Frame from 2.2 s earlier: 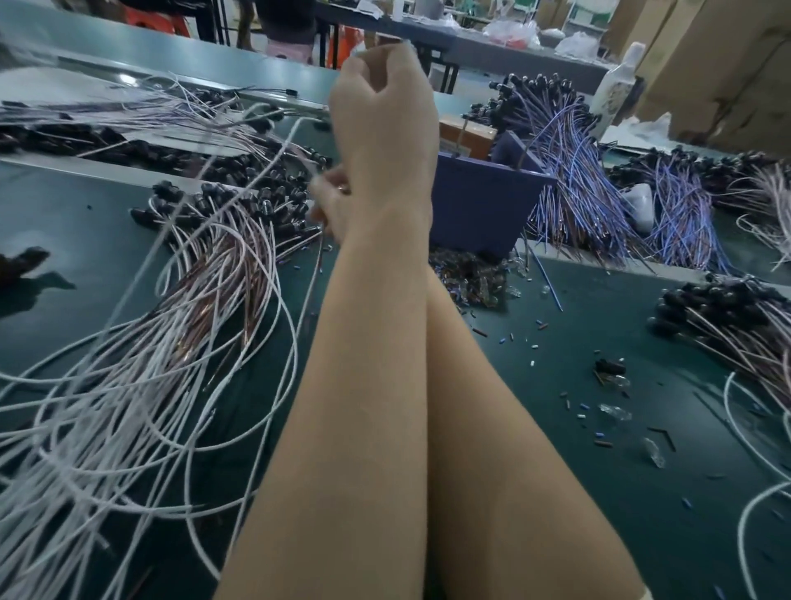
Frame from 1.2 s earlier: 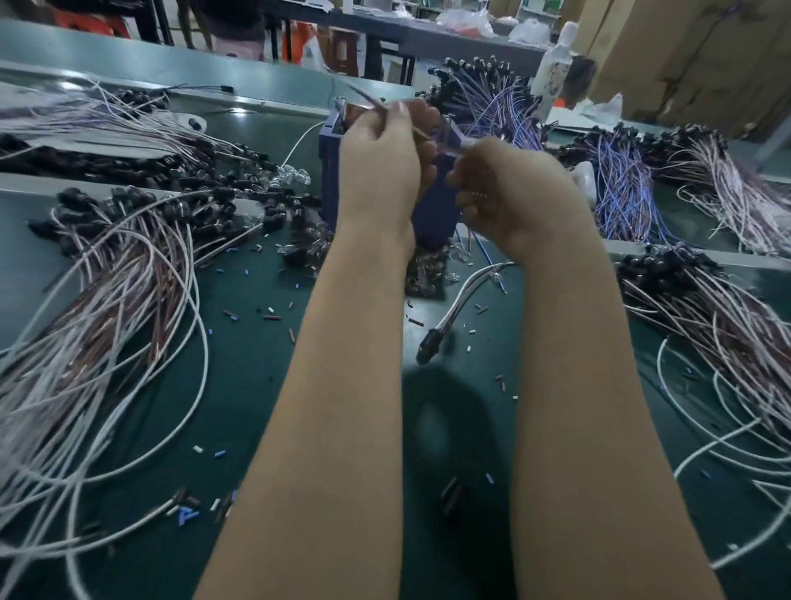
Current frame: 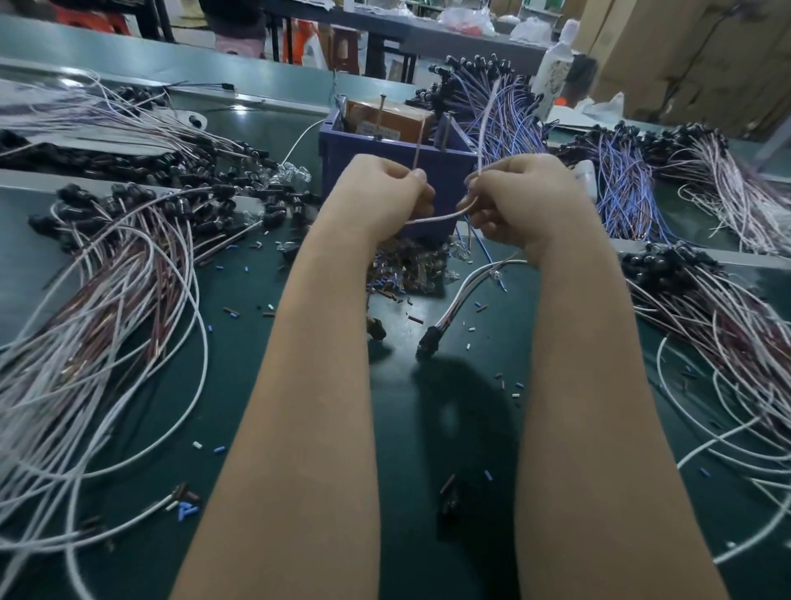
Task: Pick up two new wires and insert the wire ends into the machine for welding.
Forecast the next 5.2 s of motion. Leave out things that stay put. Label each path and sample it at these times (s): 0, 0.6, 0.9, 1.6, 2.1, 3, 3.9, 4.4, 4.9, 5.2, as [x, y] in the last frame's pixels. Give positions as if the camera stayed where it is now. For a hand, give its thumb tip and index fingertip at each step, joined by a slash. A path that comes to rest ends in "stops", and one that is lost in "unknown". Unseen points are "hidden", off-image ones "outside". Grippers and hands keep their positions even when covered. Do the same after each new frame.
white and brown wire pair with black bulb socket: [433, 219] [405, 243] [404, 262] [441, 265] [442, 272] [417, 268] [424, 301] [422, 258] [421, 214] [467, 171]
left hand: [420, 170]/[439, 198] [407, 166]/[431, 194] [425, 199]/[442, 229] [436, 211]/[431, 217] [399, 189]/[401, 174] [408, 188]/[397, 169] [409, 190]/[413, 197] unknown
right hand: [480, 191]/[468, 189] [398, 285]/[411, 286] [461, 168]/[451, 195] [442, 184]/[432, 200] [452, 197]/[429, 194] [448, 193]/[439, 178] [472, 168]/[482, 150] unknown

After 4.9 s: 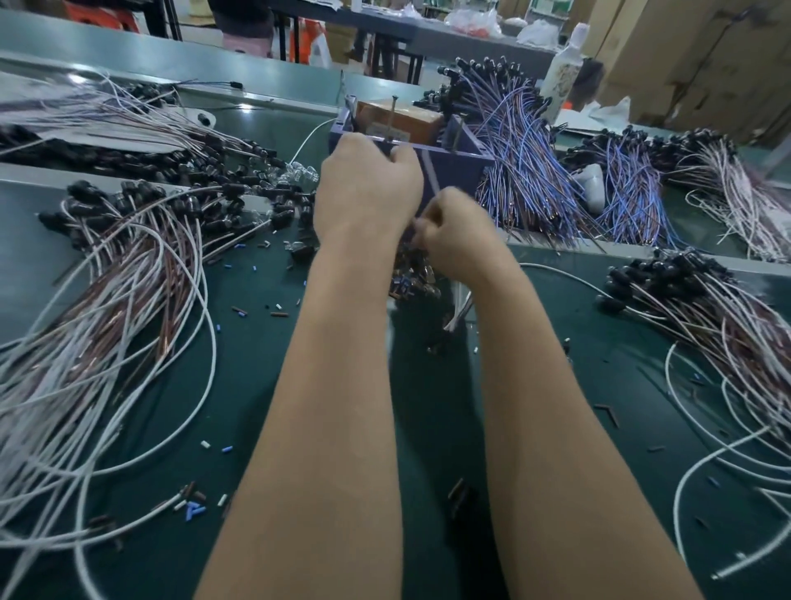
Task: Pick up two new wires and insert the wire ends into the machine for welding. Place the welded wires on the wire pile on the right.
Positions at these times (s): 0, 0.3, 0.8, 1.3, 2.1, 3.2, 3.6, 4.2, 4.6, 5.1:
white and brown wire pair with black bulb socket: [430, 216] [479, 174] outside outside hidden hidden hidden hidden hidden hidden
white and brown wire pair with black bulb socket: [522, 265] [522, 265] [522, 265] [522, 265] [606, 291] [419, 233] [446, 215] [480, 202] [426, 218] [436, 321]
left hand: [397, 142]/[393, 169] [454, 140]/[467, 154] [772, 160]/[790, 170] [758, 288]/[768, 298] [561, 173]/[574, 165] [394, 167]/[415, 179] [454, 167]/[465, 191] [455, 253]/[458, 280] [413, 164]/[443, 185] [351, 155]/[366, 149]
right hand: [414, 217]/[419, 221] [456, 161]/[468, 170] outside outside [542, 292]/[522, 290] [436, 231]/[424, 245] [484, 210]/[470, 192] [523, 142]/[484, 157] [401, 219]/[404, 262] [477, 141]/[440, 177]

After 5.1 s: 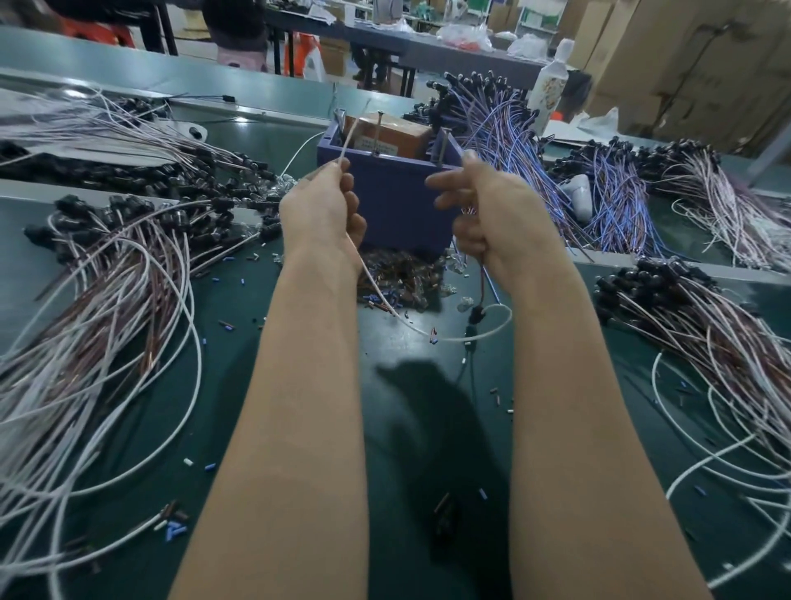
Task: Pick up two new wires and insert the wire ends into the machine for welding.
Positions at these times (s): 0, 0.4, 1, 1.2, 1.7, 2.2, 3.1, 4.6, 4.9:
white and brown wire pair with black bulb socket: [426, 332] [440, 306] [421, 293] [426, 292] [423, 300] [420, 297] [418, 307] [433, 323] [438, 260]
left hand: [338, 170]/[353, 164] [349, 139]/[360, 137] [346, 196]/[353, 175] [346, 181]/[362, 158] [348, 200]/[360, 176] [353, 183]/[361, 162] [355, 177]/[367, 159] [402, 239]/[414, 256] [450, 195]/[469, 202]
right hand: [461, 156]/[426, 191] [481, 116]/[450, 152] [466, 204]/[457, 200] [462, 203]/[469, 175] [454, 207]/[450, 185] [452, 210]/[443, 190] [449, 216]/[440, 197] [415, 304]/[429, 301] [465, 208]/[462, 213]

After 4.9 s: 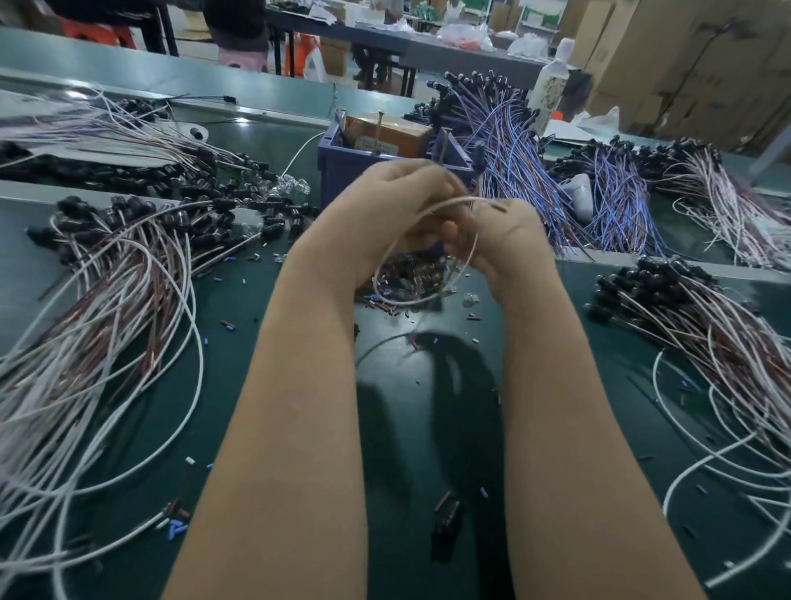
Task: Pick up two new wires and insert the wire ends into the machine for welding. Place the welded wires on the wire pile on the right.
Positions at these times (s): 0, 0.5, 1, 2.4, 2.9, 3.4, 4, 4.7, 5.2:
white and brown wire pair with black bulb socket: [439, 260] [588, 296] outside hidden hidden hidden hidden hidden hidden
white and brown wire pair with black bulb socket: hidden hidden hidden hidden hidden [396, 261] [426, 267] [412, 247] [404, 263]
white and brown wire pair with black bulb socket: hidden hidden hidden hidden hidden [218, 375] [393, 368] [399, 361] [372, 358]
left hand: [450, 194]/[469, 202] [563, 129]/[592, 139] [785, 264]/[784, 265] unknown
right hand: [465, 208]/[462, 213] [568, 165]/[556, 187] outside unknown

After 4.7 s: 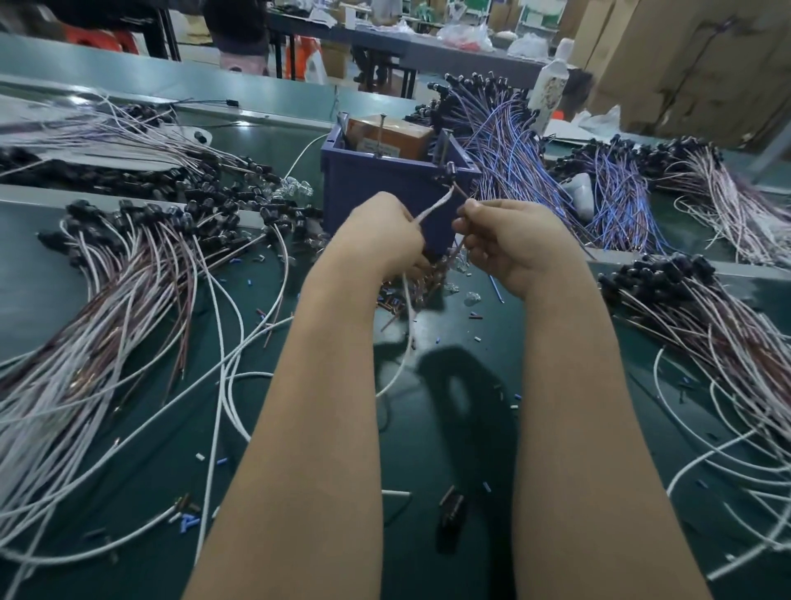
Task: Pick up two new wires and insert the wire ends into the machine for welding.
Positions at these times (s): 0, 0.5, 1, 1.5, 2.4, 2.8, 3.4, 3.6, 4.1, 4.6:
white and brown wire pair with black bulb socket: [414, 247] [407, 263] [415, 249] [478, 141] [412, 160] [421, 243] [402, 270] [416, 261] [404, 269] [412, 274]
white and brown wire pair with black bulb socket: [403, 359] [376, 356] [395, 361] [402, 366] [416, 375] stops
left hand: [410, 232]/[420, 253] [422, 203]/[427, 242] [418, 210]/[416, 230] [480, 106]/[474, 115] [417, 149]/[428, 177] [424, 201]/[427, 239] [303, 145]/[328, 146] [387, 171]/[398, 179] [391, 180]/[412, 196] [345, 180]/[342, 174]
right hand: [460, 207]/[458, 214] [462, 220]/[456, 229] [440, 212]/[430, 223] [473, 132]/[459, 144] [436, 123]/[427, 169] [433, 187]/[424, 200] [433, 206]/[416, 226] [470, 161]/[439, 195] [406, 213]/[402, 234] [451, 211]/[434, 210]

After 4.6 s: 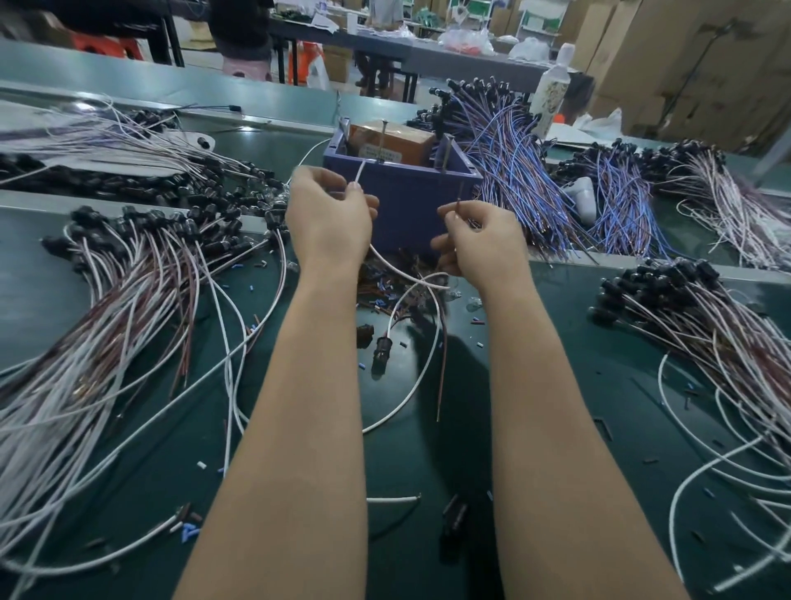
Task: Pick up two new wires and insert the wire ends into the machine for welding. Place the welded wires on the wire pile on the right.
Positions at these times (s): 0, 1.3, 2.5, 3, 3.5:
white and brown wire pair with black bulb socket: [414, 280] [425, 262] [674, 253] [745, 330] outside
left hand: [347, 186]/[344, 180] [371, 204]/[372, 165] [609, 240]/[609, 272] unknown
right hand: [452, 217]/[436, 215] [462, 210]/[451, 191] [683, 261]/[672, 240] unknown

